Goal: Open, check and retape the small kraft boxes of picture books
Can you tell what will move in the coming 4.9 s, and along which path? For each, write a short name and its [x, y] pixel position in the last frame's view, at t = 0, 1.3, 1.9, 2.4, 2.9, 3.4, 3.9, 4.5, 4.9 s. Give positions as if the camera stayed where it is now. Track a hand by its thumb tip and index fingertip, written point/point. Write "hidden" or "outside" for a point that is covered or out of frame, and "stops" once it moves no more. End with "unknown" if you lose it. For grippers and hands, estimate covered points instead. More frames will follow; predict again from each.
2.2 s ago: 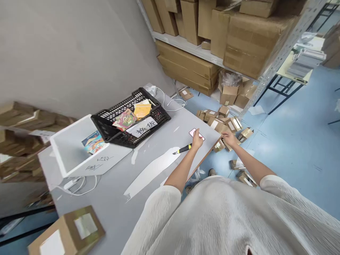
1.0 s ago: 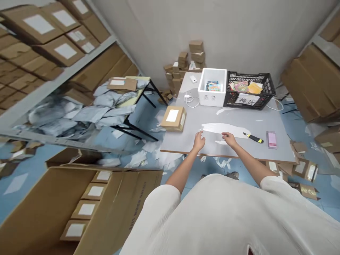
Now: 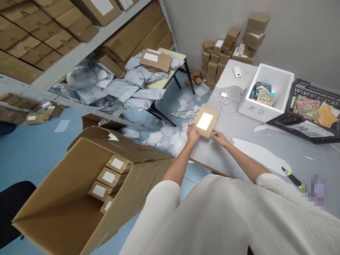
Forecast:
small kraft box with white labels: [206, 123] [253, 155] [266, 154] [265, 154] [256, 151] [257, 153] [261, 156] stops
left hand: [198, 132]/[194, 123] [245, 165]/[241, 155] [259, 164]/[254, 153] [259, 164]/[250, 151] [247, 151]/[246, 138] [250, 145]/[244, 137] [251, 150]/[245, 145] [248, 153]/[245, 151] [250, 152]/[246, 146]
right hand: [211, 136]/[210, 131] [255, 173]/[256, 164] [272, 171]/[270, 163] unknown

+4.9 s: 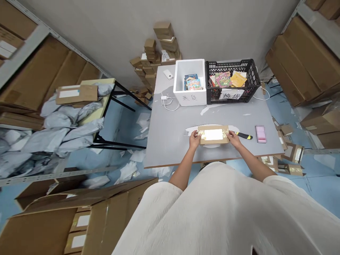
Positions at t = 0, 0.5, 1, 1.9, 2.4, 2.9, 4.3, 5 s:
small kraft box with white labels: [213, 135] [213, 131] [213, 134] [214, 131] [214, 134] [215, 131] [218, 127] [204, 126]
left hand: [201, 134]/[198, 131] [200, 131]/[196, 129] [203, 139]/[197, 133] [201, 128]/[198, 128] [204, 137]/[199, 135] [205, 135]/[203, 132] [211, 132]/[213, 126] [208, 132]/[205, 124]

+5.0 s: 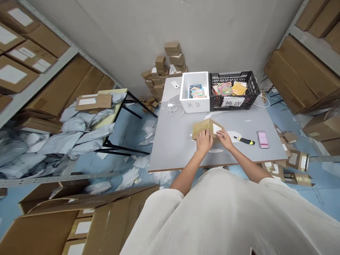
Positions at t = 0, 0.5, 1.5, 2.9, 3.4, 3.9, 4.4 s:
small kraft box with white labels: [207, 130] [208, 133] [214, 134] stops
black and yellow utility knife: [245, 140] [245, 140] [245, 140] [242, 133] [218, 130] [214, 133] [213, 132]
left hand: [211, 136]/[209, 128] [196, 138]/[195, 131] [208, 147]/[211, 138] [209, 147]/[209, 137] [209, 148]/[211, 138] stops
right hand: [217, 134]/[216, 133] [218, 139]/[219, 136] [234, 141]/[231, 138] [241, 135]/[242, 131] [220, 133]/[219, 132] [213, 134]/[212, 133] [213, 134]/[213, 133]

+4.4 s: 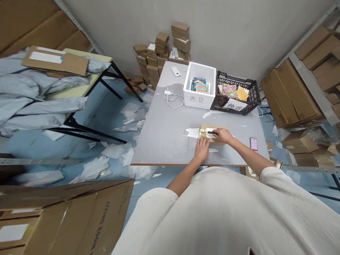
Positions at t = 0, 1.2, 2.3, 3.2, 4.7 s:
black and yellow utility knife: [215, 132] [219, 133] [238, 137] [239, 141] [239, 146]
left hand: [207, 149]/[210, 138] [205, 150]/[209, 139] [206, 150]/[209, 138] [219, 142]/[219, 136] [220, 144]/[221, 136]
right hand: [214, 134]/[213, 133] [219, 135]/[218, 135] [240, 138]/[238, 138] [240, 144]/[237, 144] [237, 145]/[238, 148]

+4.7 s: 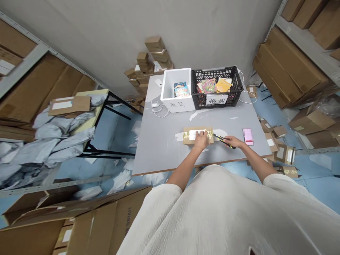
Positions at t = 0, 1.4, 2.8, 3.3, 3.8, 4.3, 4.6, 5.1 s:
small kraft box with white labels: [198, 136] [199, 134] [198, 135] [202, 130] [202, 130] [197, 136] stops
black and yellow utility knife: [224, 142] [222, 139] [205, 128] [211, 131] [217, 128] [216, 135] [221, 134] [219, 134]
left hand: [208, 143]/[207, 134] [204, 135]/[206, 126] [197, 147]/[199, 140] [200, 135]/[200, 129] [209, 140]/[206, 126] [204, 143]/[208, 132] [204, 144]/[208, 135] [204, 144]/[207, 136]
right hand: [222, 141]/[225, 143] [222, 141]/[220, 137] [206, 130]/[206, 128] [211, 134]/[212, 133] [217, 130]/[218, 130] [215, 134]/[215, 136] [220, 136]/[222, 137] [218, 137]/[221, 138]

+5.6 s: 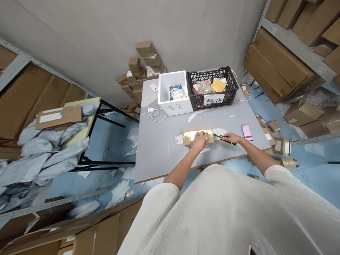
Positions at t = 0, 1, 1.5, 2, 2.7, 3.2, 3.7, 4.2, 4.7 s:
small kraft box with white labels: [198, 136] [199, 136] [199, 137] [199, 137] [200, 138] [204, 143] [203, 137] [204, 140] [202, 131]
black and yellow utility knife: [225, 139] [222, 137] [221, 135] [223, 133] [216, 132] [219, 130] [220, 139] [220, 128] [212, 126]
left hand: [205, 143]/[208, 135] [204, 135]/[206, 128] [204, 135]/[205, 128] [204, 134]/[205, 128] [194, 147]/[187, 136] [195, 139]/[188, 134] [198, 149]/[189, 139] [191, 140]/[186, 137] [194, 145]/[194, 136]
right hand: [219, 140]/[225, 142] [222, 140]/[220, 136] [221, 138]/[219, 133] [224, 136]/[224, 131] [215, 135]/[216, 134] [218, 132]/[219, 133] [218, 137]/[220, 138] [219, 130]/[220, 131] [215, 128]/[213, 128]

